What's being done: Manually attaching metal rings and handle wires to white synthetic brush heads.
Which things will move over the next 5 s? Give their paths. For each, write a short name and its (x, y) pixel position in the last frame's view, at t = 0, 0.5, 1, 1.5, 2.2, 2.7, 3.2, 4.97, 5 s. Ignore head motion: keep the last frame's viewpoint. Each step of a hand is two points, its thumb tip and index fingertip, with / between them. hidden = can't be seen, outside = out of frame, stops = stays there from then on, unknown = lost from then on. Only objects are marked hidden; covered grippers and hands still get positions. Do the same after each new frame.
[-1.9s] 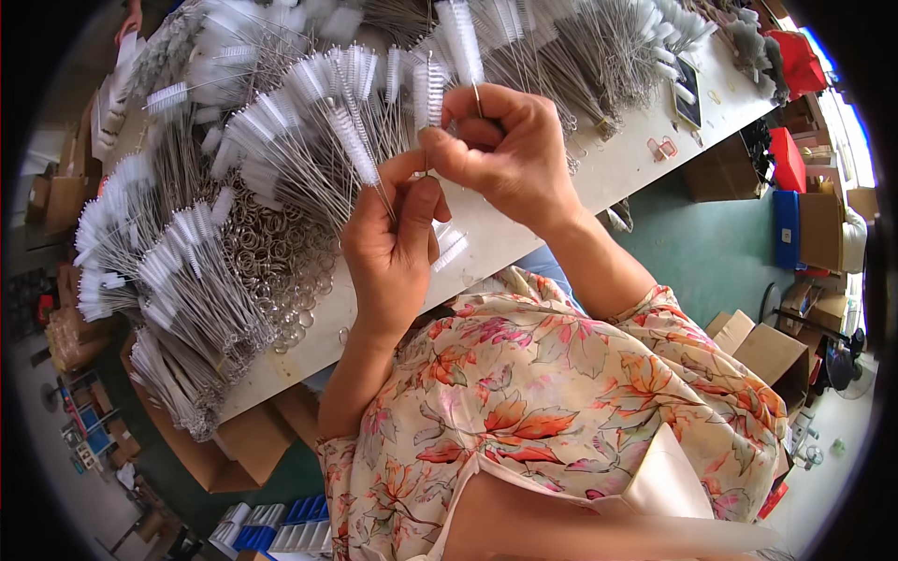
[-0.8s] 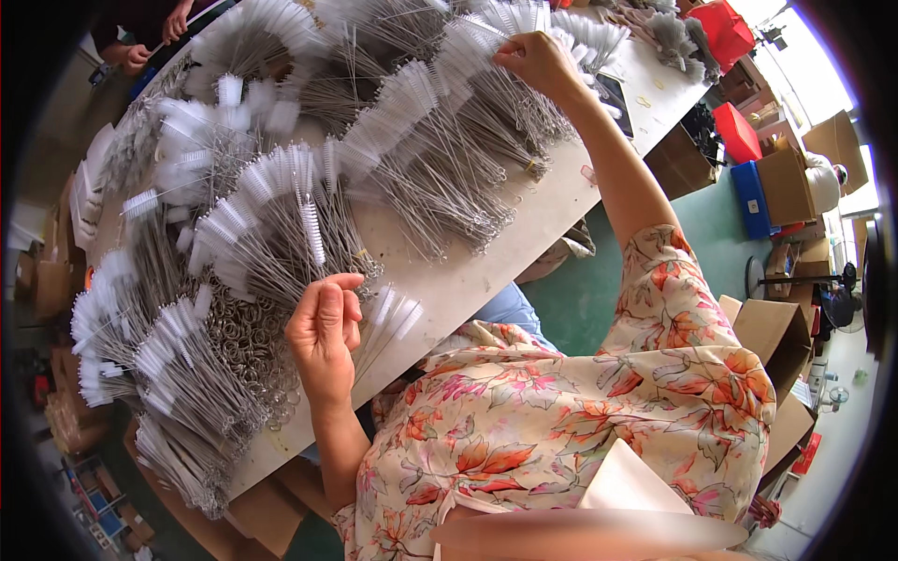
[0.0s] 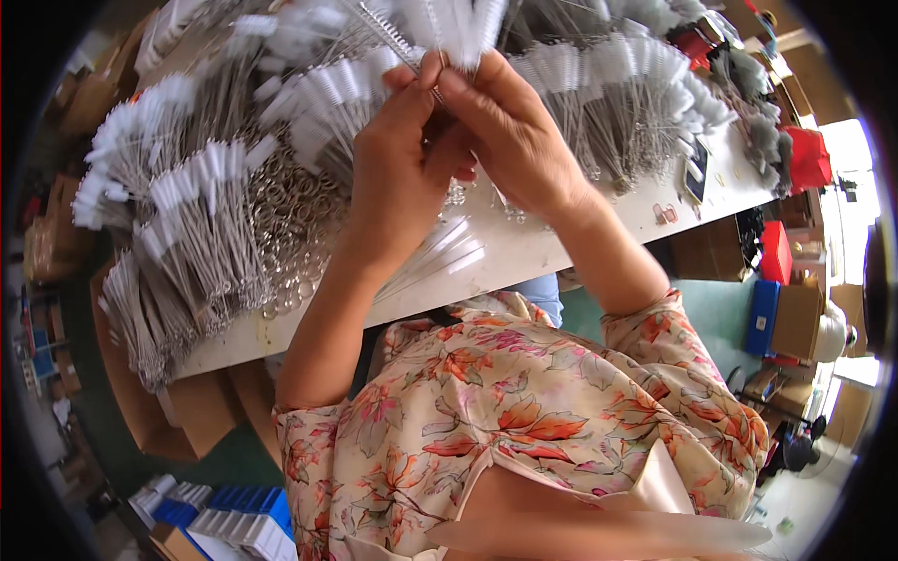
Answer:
bunch of white wire brushes: (456, 49) (439, 169) (387, 273) (499, 261) (330, 270) (298, 277) (274, 278) (302, 381) (302, 381)
set of white wire brushes on a metal ring: (428, 261) (428, 261) (419, 266) (411, 270) (327, 268) (295, 254) (274, 263) (307, 375) (307, 375)
left hand: (466, 119)/(463, 86) (414, 226)/(392, 186) (379, 288)/(365, 270) (338, 309)/(331, 313) (300, 285)/(287, 255) (235, 273)/(226, 218) (212, 273)/(225, 251) (325, 383)/(321, 383) (318, 378)/(315, 379)
right hand: (439, 91)/(416, 90) (451, 122)/(426, 129) (388, 271)/(387, 282) (456, 277)/(450, 270) (333, 266)/(332, 277) (291, 268)/(288, 254) (277, 264)/(276, 257) (330, 312)/(325, 308) (330, 312)/(325, 307)

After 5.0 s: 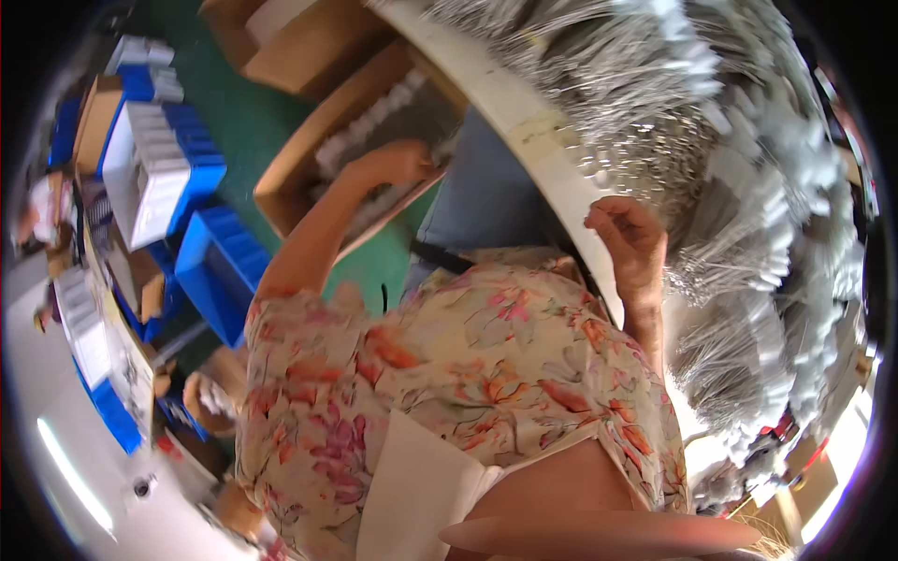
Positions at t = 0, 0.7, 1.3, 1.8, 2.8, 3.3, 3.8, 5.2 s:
bunch of white wire brushes: hidden hidden (792, 179) hidden hidden (832, 322) hidden (614, 331)
left hand: (432, 180)/(423, 173) outside (692, 15)/(679, 7) (685, 7)/(678, 6) outside outside/(673, 8) (686, 53)/(684, 73) (613, 321)/(626, 314)
right hand: (594, 218)/(593, 209) (761, 304)/(760, 296) (790, 179)/(784, 183) unknown

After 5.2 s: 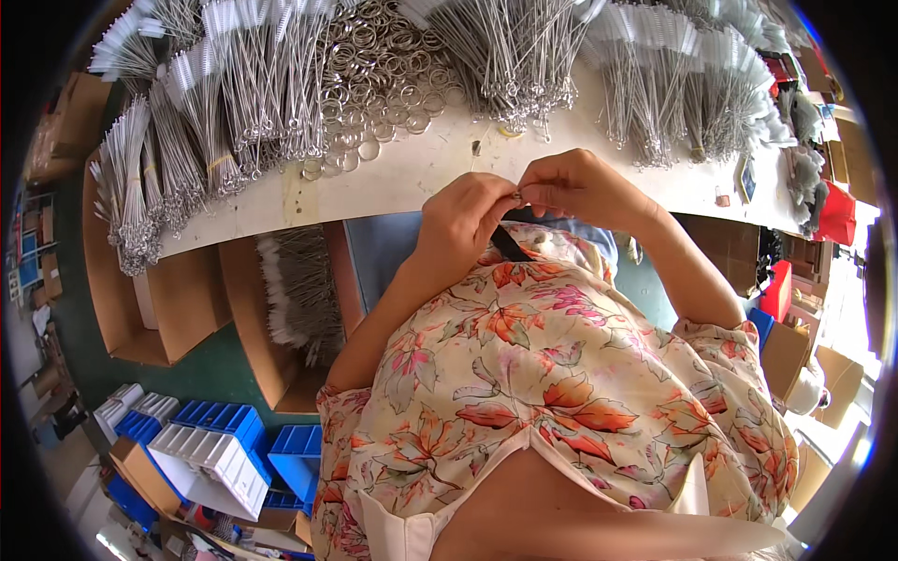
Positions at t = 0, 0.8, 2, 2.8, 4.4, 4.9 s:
bunch of white wire brushes: (522, 203) (456, 106) (426, 105) (429, 123) (492, 166) (500, 163)
metal split ring: hidden (431, 93) (422, 100) (420, 118) (390, 175) (391, 175)
left hand: (510, 199)/(509, 181) (428, 75)/(428, 82) (418, 111)/(418, 61) (415, 124)/(408, 73) unknown
right hand: (531, 193)/(526, 195) (481, 100)/(467, 98) (455, 95)/(435, 97) (453, 106)/(441, 118) (425, 177)/(416, 159) unknown

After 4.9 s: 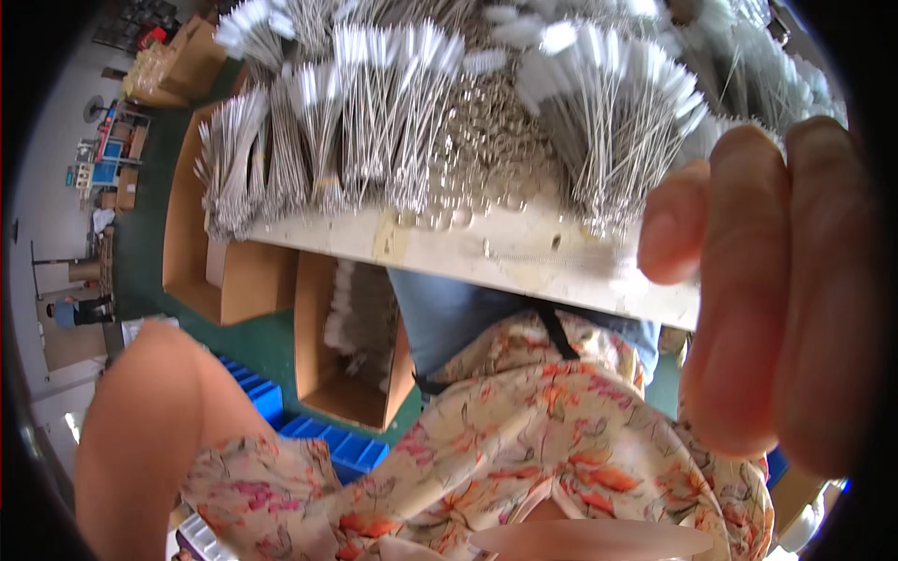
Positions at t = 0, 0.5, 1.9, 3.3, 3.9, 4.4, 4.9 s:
bunch of white wire brushes: hidden hidden (781, 185) (831, 251) (710, 164) (576, 280) (583, 246)

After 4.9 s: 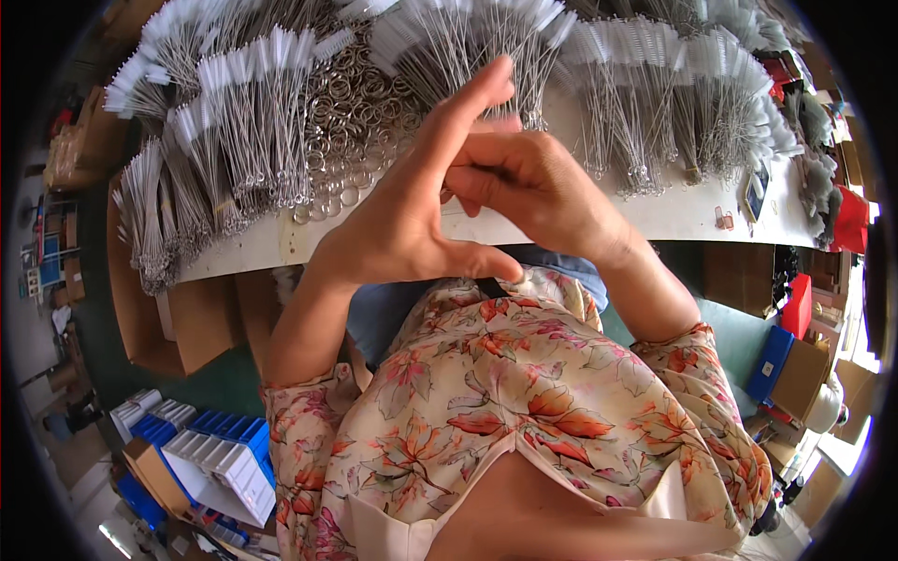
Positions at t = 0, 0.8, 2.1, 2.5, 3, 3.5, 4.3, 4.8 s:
bunch of white wire brushes: (487, 199) (469, 203) (427, 222) (418, 222) (402, 231) (315, 297) (269, 371) (300, 352)
metal split ring: hidden (375, 215) (404, 159) (394, 167) (360, 181) (275, 288) (213, 380) hidden
bunch of white wire brushes: (456, 182) (604, 224) (418, 178) (425, 207) (404, 227) (308, 318) (275, 393) (296, 361)
left hand: (504, 274)/(479, 67) (376, 220)/(364, 223) (393, 187)/(377, 135) (371, 175)/(383, 128) (334, 178)/(348, 160) (252, 305)/(251, 268) (189, 395)/(205, 379) (319, 317)/(318, 318)
right hand: (459, 177)/(451, 179) (560, 219)/(550, 214) (428, 158)/(414, 170) (417, 179)/(413, 170) (405, 195)/(397, 187) (310, 299)/(307, 290) (250, 376)/(241, 363) (355, 249)/(352, 239)

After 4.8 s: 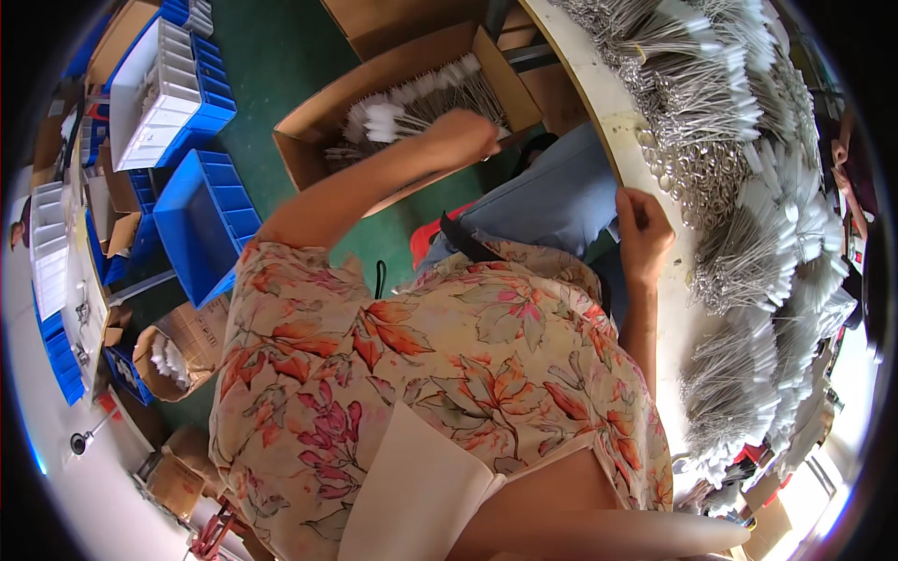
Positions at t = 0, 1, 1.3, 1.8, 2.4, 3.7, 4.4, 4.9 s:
bunch of white wire brushes: hidden hidden hidden (792, 251) (789, 311) (825, 361) (744, 337) (709, 380)
left hand: (489, 145)/(481, 143) (734, 14)/(728, 16) outside unknown
right hand: (622, 195)/(626, 189) (731, 276)/(733, 268) (781, 307)/(784, 301) (791, 259)/(791, 256) (782, 317)/(780, 322) (828, 365)/(826, 363) (796, 335)/(791, 314) (685, 369)/(684, 367)

